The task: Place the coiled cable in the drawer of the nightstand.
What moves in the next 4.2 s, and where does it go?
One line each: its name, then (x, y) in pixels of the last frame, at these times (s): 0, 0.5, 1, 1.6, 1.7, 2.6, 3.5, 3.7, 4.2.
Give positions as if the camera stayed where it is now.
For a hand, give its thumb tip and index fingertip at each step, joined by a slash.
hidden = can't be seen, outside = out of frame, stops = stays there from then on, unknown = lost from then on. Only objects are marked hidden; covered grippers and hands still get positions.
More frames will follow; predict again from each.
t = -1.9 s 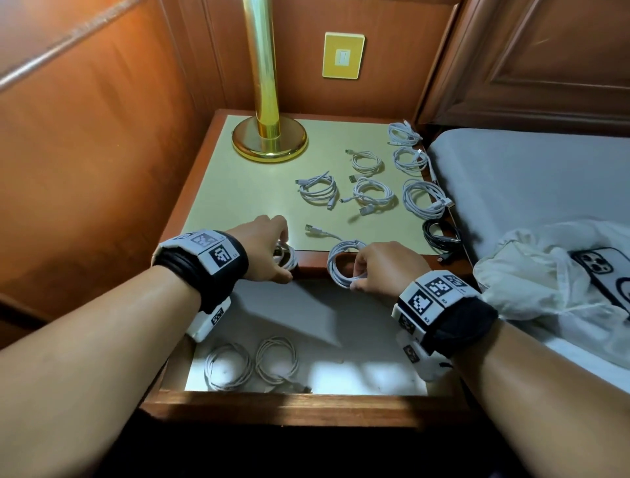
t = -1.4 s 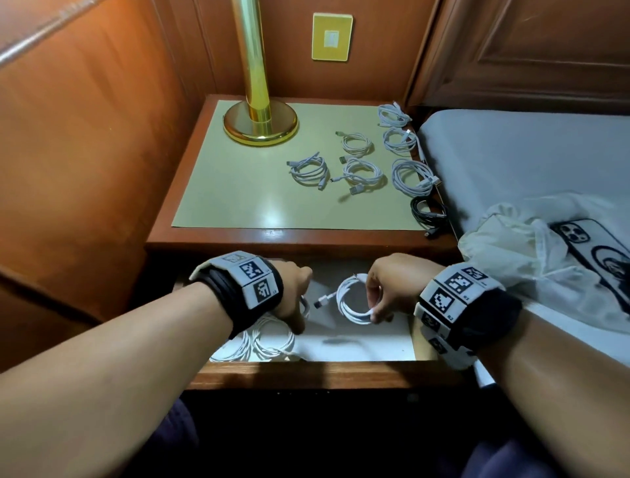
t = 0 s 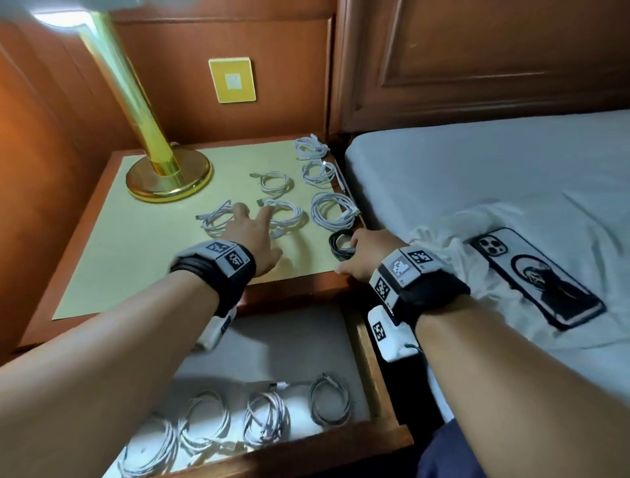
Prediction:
coiled white cable: (282, 216) (285, 238) (177, 334) (146, 370) (154, 376) (166, 369) (166, 369) hidden hidden
coiled black cable: (343, 244) (341, 248) (315, 267) (221, 369) (220, 375) (202, 368) stops
coiled white cable: (217, 219) (217, 219) (217, 219) (217, 219) (217, 219) (217, 219) (234, 232) (237, 252) (240, 351)
large coiled white cable: (334, 211) (334, 211) (334, 211) (334, 211) (334, 211) (334, 211) (324, 220) (313, 240) (299, 347)
left hand: (279, 251)/(269, 212) (270, 251)/(272, 240) (169, 351)/(160, 350) (120, 391)/(121, 385) (124, 389)/(128, 383) (182, 299)/(162, 263) (249, 259)/(229, 238) (229, 269)/(227, 257) (229, 383)/(229, 372)
right hand: (343, 268)/(355, 252) (345, 271)/(356, 250) (309, 295)/(323, 268) (208, 400)/(224, 365) (206, 407)/(223, 374) (288, 254)/(315, 223) (320, 246)/(322, 229) (322, 264)/(320, 256) (319, 367)/(317, 358)

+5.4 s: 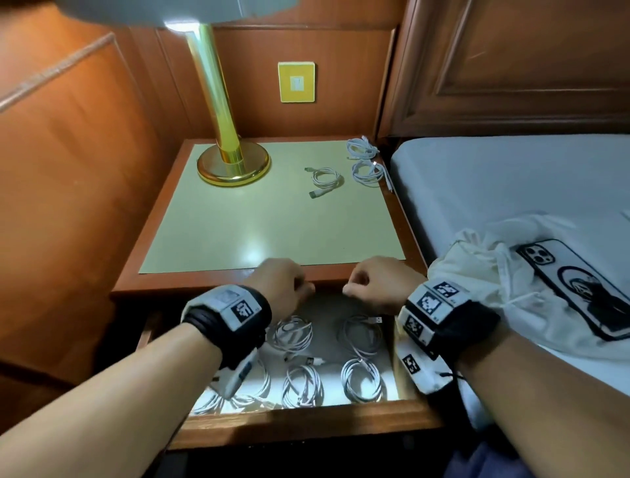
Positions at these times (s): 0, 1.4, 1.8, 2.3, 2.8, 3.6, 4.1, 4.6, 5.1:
small coiled off-white cable: (325, 178) (325, 185) (301, 222) (231, 288) (226, 334) (228, 356) stops
coiled white cable: (368, 172) (368, 172) (361, 210) (347, 282) (338, 351) (324, 355) stops
coiled white cable: (361, 149) (361, 149) (361, 149) (361, 149) (361, 149) (361, 149) (361, 149) (356, 146) (352, 173)
left hand: (308, 286)/(296, 296) (331, 222)/(314, 194) (289, 232)/(287, 231) (213, 327)/(213, 308) (196, 362)/(197, 358) (250, 266)/(237, 269) (276, 236)/(252, 209) (274, 217)/(262, 190) (274, 214)/(262, 194)
right hand: (343, 289)/(348, 292) (340, 197)/(368, 172) (363, 225)/(365, 222) (350, 302)/(357, 303) (332, 360)/(340, 366) (346, 271)/(356, 256) (332, 217)/(369, 191) (336, 168)/(357, 143) (340, 188)/(354, 155)

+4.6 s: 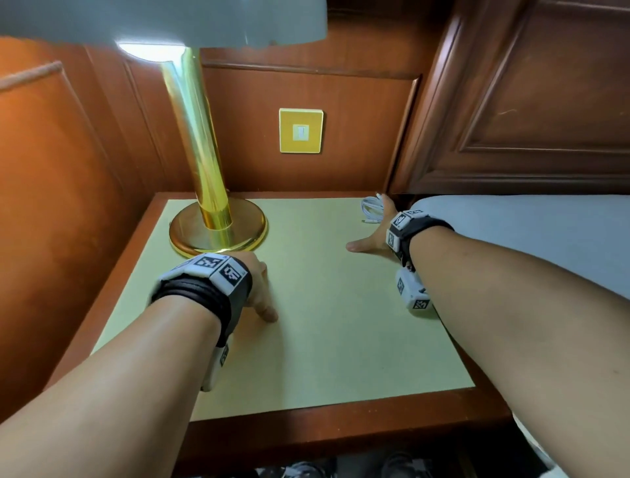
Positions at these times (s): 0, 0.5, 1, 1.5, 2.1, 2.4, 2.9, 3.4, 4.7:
coiled white cable: (374, 208) (373, 241) (376, 355) outside outside outside outside stops
left hand: (276, 314)/(258, 267) (277, 309)/(258, 275) (279, 429)/(256, 403) outside outside outside outside outside outside/(217, 473)
right hand: (355, 238)/(377, 205) (360, 265)/(374, 221) (364, 386)/(380, 351) outside outside outside outside outside outside/(339, 455)

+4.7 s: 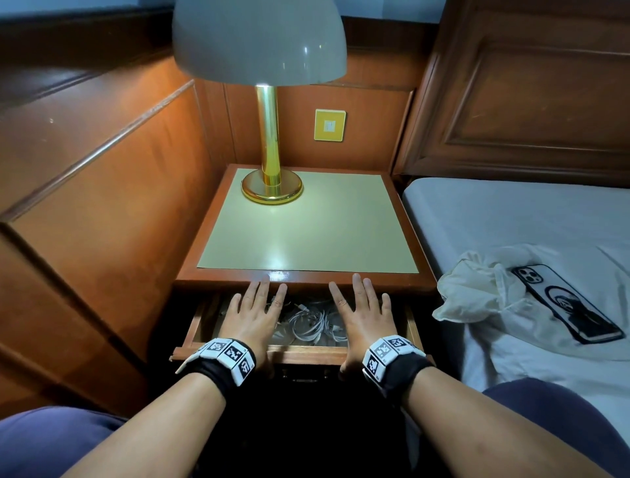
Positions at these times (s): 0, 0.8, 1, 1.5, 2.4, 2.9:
wooden nightstand drawer: (303, 355) (305, 333) (305, 323) (309, 291) stops
left hand: (262, 352)/(279, 280) (270, 348)/(269, 273) (267, 332)/(267, 279) (255, 288)/(267, 294) (268, 290)/(269, 285) (268, 297)/(265, 285)
right hand: (340, 372)/(336, 280) (340, 351)/(343, 272) (340, 335)/(347, 268) (354, 282)/(349, 268) (344, 304)/(342, 261) (338, 321)/(342, 268)

